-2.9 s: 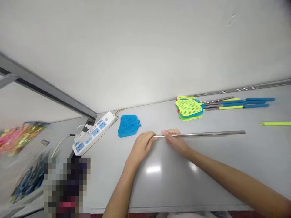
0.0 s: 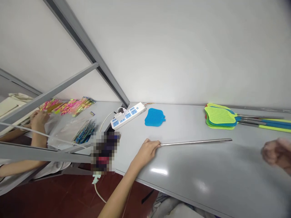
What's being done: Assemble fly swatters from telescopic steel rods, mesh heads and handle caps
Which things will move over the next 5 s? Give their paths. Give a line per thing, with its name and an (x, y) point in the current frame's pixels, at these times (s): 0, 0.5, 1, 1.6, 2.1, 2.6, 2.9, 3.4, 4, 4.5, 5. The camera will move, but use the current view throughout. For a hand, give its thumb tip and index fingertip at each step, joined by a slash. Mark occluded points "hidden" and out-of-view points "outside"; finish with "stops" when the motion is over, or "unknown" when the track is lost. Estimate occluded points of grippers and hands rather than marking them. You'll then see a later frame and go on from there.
yellow-green swatter with steel shaft: (229, 116) (229, 116) (215, 125) (197, 138) (173, 142) (162, 140) (150, 138) (142, 136) (138, 123) (138, 114) (162, 115)
yellow-green handle cap: outside outside outside outside outside outside (255, 160) (202, 154) (194, 161) (187, 165) (192, 167)
left hand: (159, 145)/(160, 150) (160, 143)/(161, 147) (161, 141)/(163, 139) (180, 138)/(194, 137) (187, 147)/(186, 142) (173, 138)/(177, 134) (158, 135)/(162, 134) (151, 135)/(153, 138) (146, 128)/(151, 134) (141, 121)/(150, 129) (166, 126)/(176, 139)

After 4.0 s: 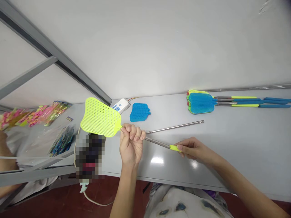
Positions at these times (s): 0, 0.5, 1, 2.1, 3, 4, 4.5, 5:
telescopic steel rod: (175, 127) (175, 127) (175, 127) (175, 127) (175, 127) (174, 127) (171, 126) (189, 115)
yellow-green swatter with steel shaft: (114, 123) (110, 113) (137, 110) (156, 109) (178, 114) hidden hidden (222, 90)
yellow-green handle cap: (177, 149) (170, 154) (173, 156) (180, 156) (208, 155) hidden hidden (269, 100)
left hand: (123, 127)/(129, 132) (114, 120)/(125, 127) (142, 122)/(153, 133) (163, 116)/(163, 130) (170, 120)/(187, 124) (162, 134)/(163, 126) (146, 131)/(148, 133) (152, 126)/(156, 127)
right hand: (179, 147)/(185, 157) (171, 149)/(167, 161) (170, 146)/(173, 162) (182, 154)/(186, 172) (203, 155)/(196, 151) unknown

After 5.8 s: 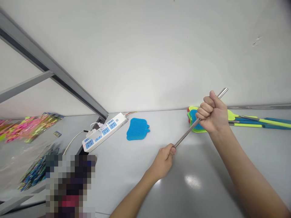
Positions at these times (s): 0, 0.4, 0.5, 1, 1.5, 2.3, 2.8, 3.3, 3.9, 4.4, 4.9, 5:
left hand: (174, 148)/(173, 157) (176, 148)/(176, 159) (177, 149)/(177, 159) (177, 148)/(177, 159) (179, 151)/(177, 161) (178, 149)/(176, 159) (179, 149)/(177, 160) (179, 151)/(177, 161) (179, 151)/(178, 161) stops
right hand: (211, 91)/(214, 107) (201, 95)/(205, 109) (198, 96)/(203, 110) (209, 91)/(216, 102) (215, 88)/(223, 106) (199, 96)/(204, 110) (214, 92)/(219, 103) (214, 90)/(223, 105) (209, 92)/(216, 108) (206, 94)/(211, 107) (206, 98)/(211, 109) (205, 97)/(210, 110)

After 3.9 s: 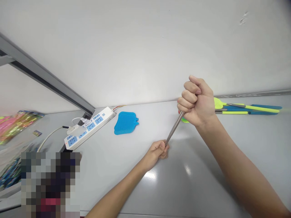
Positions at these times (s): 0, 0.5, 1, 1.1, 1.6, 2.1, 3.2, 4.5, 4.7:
telescopic steel rod: (181, 116) (178, 115) (180, 117) (178, 118) (175, 120) (171, 119) (174, 122) (173, 123) (171, 125)
right hand: (191, 77)/(198, 94) (188, 80)/(194, 94) (189, 85)/(194, 97) (187, 84)/(194, 97) (182, 87)/(189, 101) (178, 91)/(176, 99) (184, 89)/(188, 104) (179, 95)/(185, 107) (176, 97)/(182, 109)

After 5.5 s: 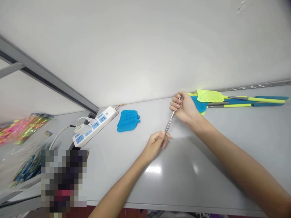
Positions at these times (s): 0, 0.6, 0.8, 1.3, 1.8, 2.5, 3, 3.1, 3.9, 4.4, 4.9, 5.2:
telescopic steel rod: (173, 115) (213, 89) (210, 88) (187, 99) (189, 99) (194, 97) (187, 101) (187, 100) (184, 103) (184, 104) (177, 95) (193, 119)
blue mesh swatter head: (129, 120) (127, 118) (126, 119) (146, 118) (150, 120) (150, 120) (148, 129) (148, 129) (149, 131) (153, 132) (141, 126) (151, 133)
left hand: (164, 131)/(170, 138) (133, 122)/(115, 119) (131, 122)/(114, 120) (142, 119)/(143, 114) (145, 121)/(146, 116) (146, 122)/(146, 115) (148, 125)/(143, 116) (148, 126)/(143, 116) (150, 126)/(144, 118) (154, 128)/(155, 124) (140, 121)/(140, 115) (151, 128)/(152, 121)
right hand: (178, 92)/(182, 98) (233, 78)/(243, 78) (230, 78)/(240, 78) (206, 85)/(210, 90) (209, 83)/(213, 89) (221, 77)/(222, 89) (210, 78)/(213, 91) (209, 78)/(211, 91) (207, 76)/(206, 92) (208, 73)/(207, 91) (209, 65)/(216, 73) (242, 84)/(240, 78)

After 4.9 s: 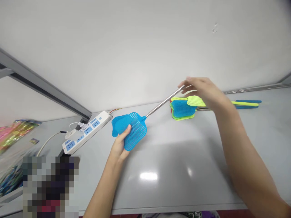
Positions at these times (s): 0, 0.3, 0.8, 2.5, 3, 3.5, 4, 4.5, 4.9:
telescopic steel rod: (165, 101) (180, 122) (185, 125) (170, 112) (166, 104) (164, 102) (166, 105) (167, 109) (170, 109)
yellow-green swatter with steel shaft: (200, 102) (200, 102) (205, 108) (186, 107) stops
yellow-green handle cap: (245, 104) (245, 104) (239, 103) (214, 106) hidden hidden hidden hidden hidden
blue mesh swatter head: (132, 130) (142, 136) (143, 139) (134, 134) (133, 132) (132, 131) (131, 131) (132, 132) (134, 132)
blue handle cap: hidden hidden hidden (236, 112) (195, 100) (186, 98) (186, 101) (199, 97) (203, 96)
left hand: (132, 125)/(132, 120) (143, 132)/(144, 125) (143, 134)/(146, 128) (132, 129)/(136, 121) (130, 127)/(133, 121) (130, 126)/(132, 120) (129, 126)/(132, 119) (131, 126)/(133, 120) (133, 127)/(135, 120)
right hand: (190, 76)/(196, 83) (221, 91)/(219, 86) (215, 105)/(218, 102) (234, 102)/(231, 96) (190, 90)/(189, 88) (183, 95)/(182, 89) (188, 100)/(185, 98) (200, 95)/(199, 95) (202, 93)/(201, 95)

